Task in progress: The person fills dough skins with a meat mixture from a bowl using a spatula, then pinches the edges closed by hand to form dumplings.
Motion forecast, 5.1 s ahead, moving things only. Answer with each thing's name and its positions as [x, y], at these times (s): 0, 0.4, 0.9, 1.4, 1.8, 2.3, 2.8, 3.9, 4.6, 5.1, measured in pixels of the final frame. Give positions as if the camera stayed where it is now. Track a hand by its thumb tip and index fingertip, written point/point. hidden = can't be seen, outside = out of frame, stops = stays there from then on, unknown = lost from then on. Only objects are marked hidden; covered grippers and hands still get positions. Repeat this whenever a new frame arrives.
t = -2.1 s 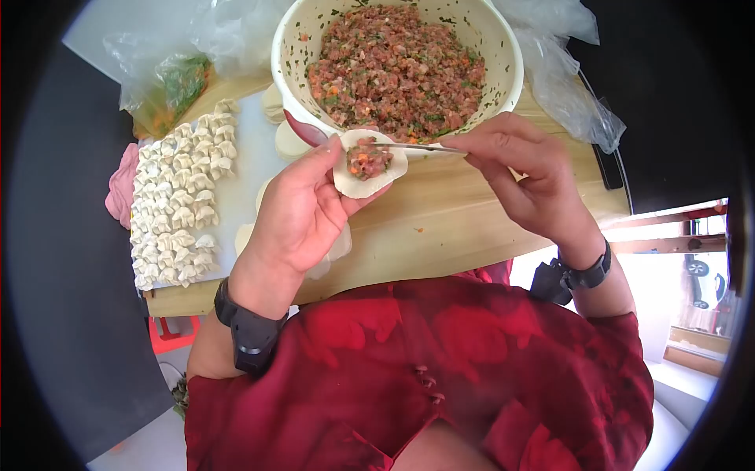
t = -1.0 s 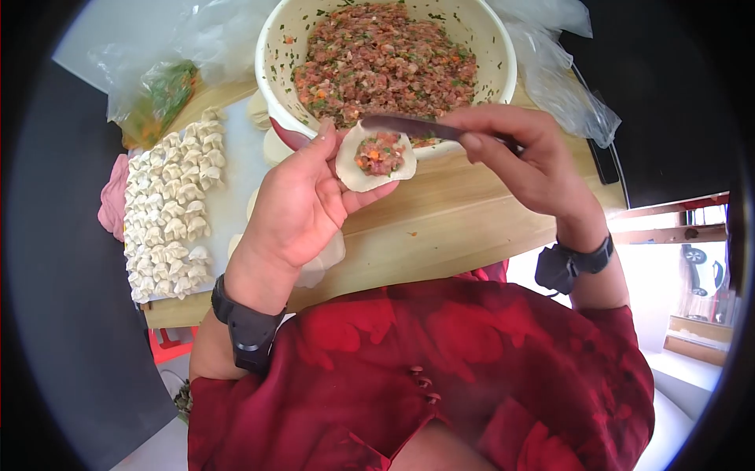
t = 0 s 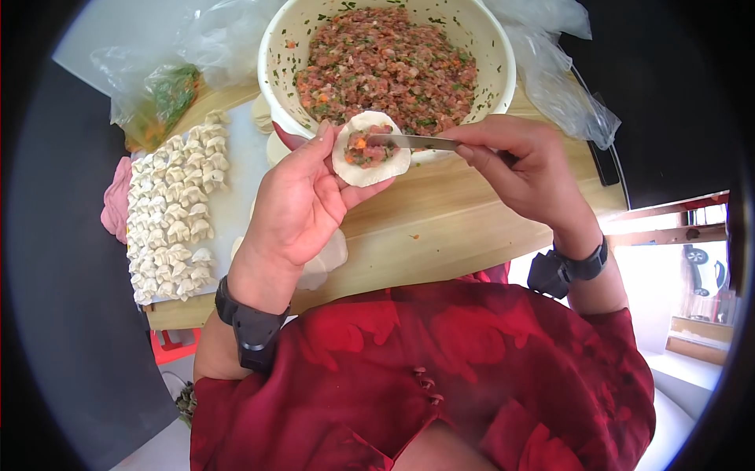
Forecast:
metal spatula: [427, 142] [417, 136] [420, 137] [435, 91] [412, 78] [424, 56] [402, 70] [354, 91] [425, 70] [400, 97]
round dough skin (dumpling): [370, 150] [382, 154] [381, 152] [379, 140] [388, 145] [383, 134] [388, 130] [320, 158] [217, 200] [217, 200]
round dough skin (dumpling): [260, 211] [260, 211] [260, 211] [260, 211] [260, 211] [260, 211] [260, 211] [260, 211] [260, 211] [274, 214]
left hand: [321, 126]/[357, 114] [327, 120]/[376, 120] [322, 114]/[377, 121] [320, 110]/[364, 103] [357, 117]/[406, 115] [359, 123]/[386, 115] [372, 131]/[374, 113] [300, 156]/[293, 144] [201, 201]/[196, 192] [269, 210]/[259, 196]
right hand: [466, 149]/[453, 139] [462, 147]/[441, 130] [465, 146]/[443, 131] [442, 145]/[442, 123] [412, 136]/[413, 134] [437, 96]/[426, 108] [408, 127]/[420, 125] [393, 135]/[378, 124] [456, 105]/[438, 92] [428, 92]/[418, 90]

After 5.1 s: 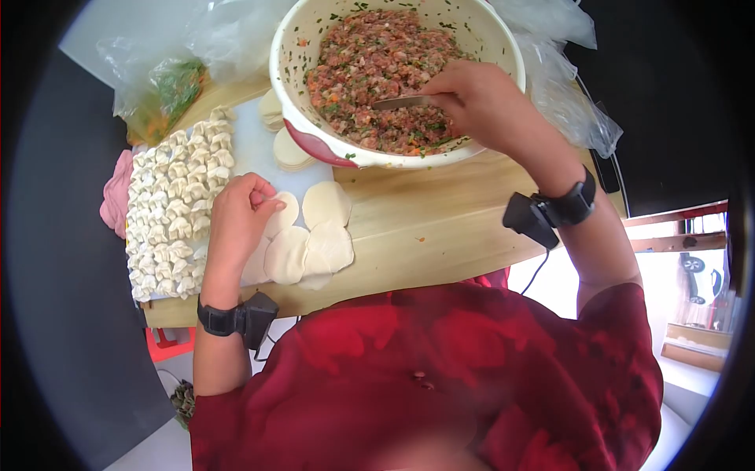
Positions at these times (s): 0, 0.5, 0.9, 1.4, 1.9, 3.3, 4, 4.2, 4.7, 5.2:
metal spatula: [413, 100] [396, 114] [419, 131] [452, 135] [441, 163] [455, 147] [439, 137] [443, 147] [421, 159] [438, 170]
round dough skin (dumpling): [281, 213] [305, 193] [363, 207] [392, 191] [399, 191] [410, 189] [402, 190] [401, 190] [388, 191] [396, 192]
left hand: [275, 208]/[265, 194] [292, 178]/[296, 171] [352, 186]/[371, 187] [364, 172]/[390, 168] [366, 170]/[392, 159] [373, 169]/[405, 164] [368, 170]/[399, 165] [365, 168]/[398, 166] [352, 174]/[384, 166] [360, 172]/[389, 164]
right hand: [440, 97]/[431, 94] [422, 110]/[414, 107] [448, 121]/[444, 121] [474, 130]/[468, 124] [489, 167]/[472, 156] [493, 149]/[483, 145] [465, 130]/[462, 127] [484, 148]/[471, 142] [484, 174]/[454, 157] [494, 192]/[468, 174]

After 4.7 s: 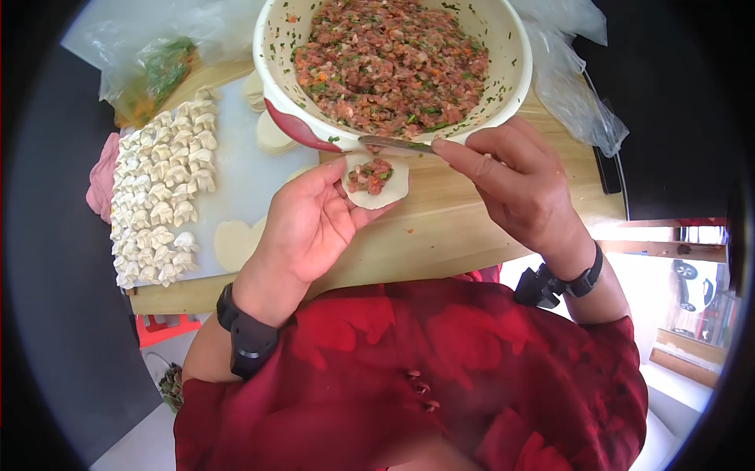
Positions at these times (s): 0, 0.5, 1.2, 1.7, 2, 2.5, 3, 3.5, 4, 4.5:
metal spatula: [413, 146] [431, 158] [429, 192] [425, 174] [426, 155] [412, 90] [411, 90] [389, 105] [380, 112] [353, 112]
round dough skin (dumpling): [375, 179] [383, 177] [373, 176] [368, 170] [372, 170] [377, 163] [386, 162] [381, 161] [372, 157] [363, 153]
left hand: [336, 159]/[373, 152] [345, 157]/[378, 149] [324, 156]/[372, 148] [321, 144]/[368, 132] [318, 143]/[361, 128] [378, 162]/[407, 139] [344, 152]/[373, 133] [351, 160]/[381, 136] [354, 173]/[357, 154] [340, 170]/[337, 155]
right hand: [482, 166]/[449, 146] [492, 186]/[464, 166] [488, 209]/[464, 194] [468, 191]/[454, 179] [461, 198]/[455, 181] [399, 158]/[408, 155] [406, 154]/[407, 146] [377, 173]/[388, 148] [379, 160]/[391, 148] [366, 158]/[374, 150]

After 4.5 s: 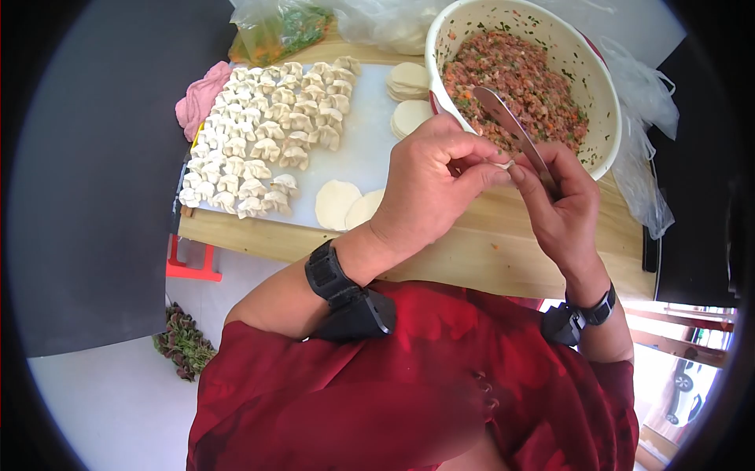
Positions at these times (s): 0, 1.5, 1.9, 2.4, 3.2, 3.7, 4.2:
metal spatula: [517, 133] [559, 147] [561, 144] [566, 154] [498, 138] [533, 124] [515, 138]
round dough skin (dumpling): [505, 166] [373, 66] stops
round dough skin (dumpling): [366, 210] [366, 210] [366, 210] [383, 217] [474, 193] [465, 189] [467, 191]
left hand: [494, 171]/[497, 158] [365, 64]/[362, 58] [385, 180]/[384, 169] [403, 205]/[399, 186] [488, 179]/[487, 152] [473, 188]/[469, 177] [460, 168]/[473, 173]
right hand: [515, 169]/[522, 166] [558, 181]/[547, 168] [571, 174]/[560, 169] [577, 185]/[566, 177] [491, 187]/[489, 173] [552, 150]/[544, 146] [543, 150]/[537, 149]

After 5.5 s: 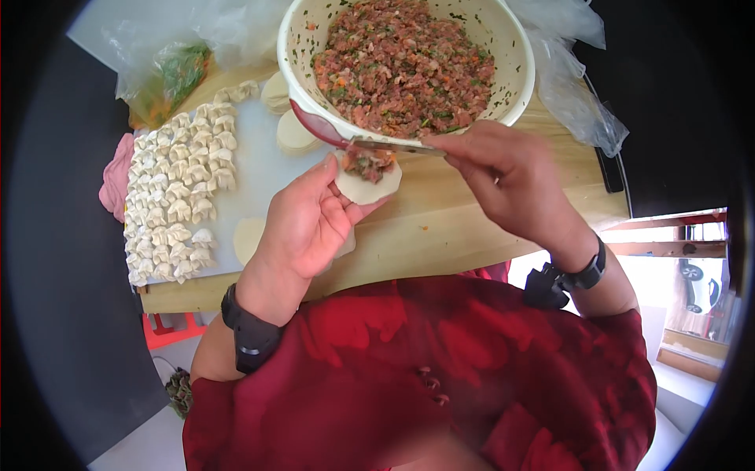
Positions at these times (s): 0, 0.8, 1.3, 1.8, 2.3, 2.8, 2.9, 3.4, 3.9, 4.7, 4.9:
metal spatula: [407, 147] [454, 102] [434, 87] [434, 100] [449, 89] [474, 78] [462, 81] [445, 87] [452, 124] [440, 140] [437, 74]
round dough skin (dumpling): [367, 174] [378, 113] [382, 103] [397, 112] [395, 105] [392, 103] [390, 99] [412, 110] [398, 109] [411, 122] [419, 128]
left hand: [329, 155]/[363, 149] [332, 97]/[355, 79] [341, 83]/[363, 71] [358, 83]/[381, 74] [355, 83]/[379, 74] [354, 82]/[372, 71] [353, 81]/[373, 69] [373, 93]/[402, 79] [357, 91]/[382, 77] [394, 111]/[416, 102] [404, 106]/[432, 99]
right hand: [464, 162]/[440, 144] [490, 140]/[476, 112] [486, 122]/[464, 94] [483, 123]/[464, 103] [488, 117]/[474, 97] [498, 109]/[487, 88] [496, 110]/[486, 88] [447, 136]/[449, 123] [482, 134]/[476, 134] [445, 150]/[442, 138] [441, 129]/[446, 122]

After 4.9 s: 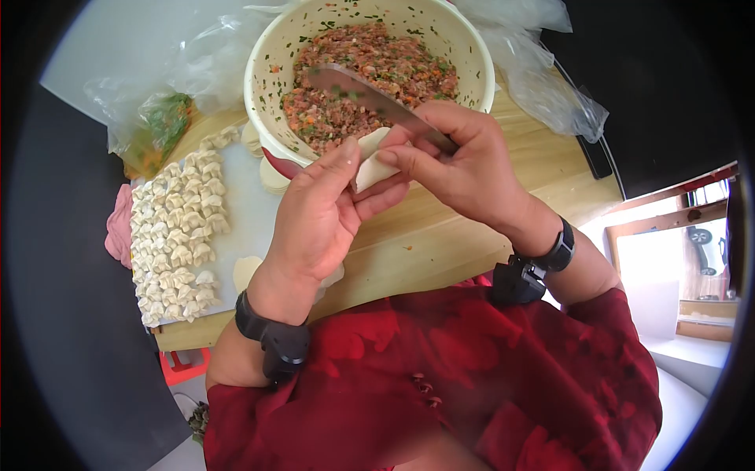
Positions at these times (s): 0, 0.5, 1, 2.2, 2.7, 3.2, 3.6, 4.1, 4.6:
metal spatula: [383, 105] [379, 108] [366, 115] [411, 128] [402, 113] [383, 112] [385, 144] [399, 147] [384, 200]
round dough skin (dumpling): [375, 160] [362, 152] [372, 161] [224, 239] stops
round dough skin (dumpling): [247, 273] [247, 273] [247, 273] [247, 273] [250, 280] [261, 256] [313, 228] [348, 212] [353, 212]
left hand: [353, 145]/[384, 129] [348, 147]/[366, 128] [351, 166]/[352, 146] [211, 244]/[209, 241] [234, 271]/[229, 257] [250, 263]/[241, 261] [297, 219]/[310, 205] [318, 200]/[345, 191] [319, 203]/[350, 191]
right hand: [395, 158]/[399, 150] [382, 158]/[391, 145] [379, 157]/[391, 151] [408, 168]/[394, 164] [436, 138]/[421, 133] [409, 107]/[407, 100] [412, 137]/[411, 136] [420, 142]/[418, 142] [446, 199]/[419, 193]

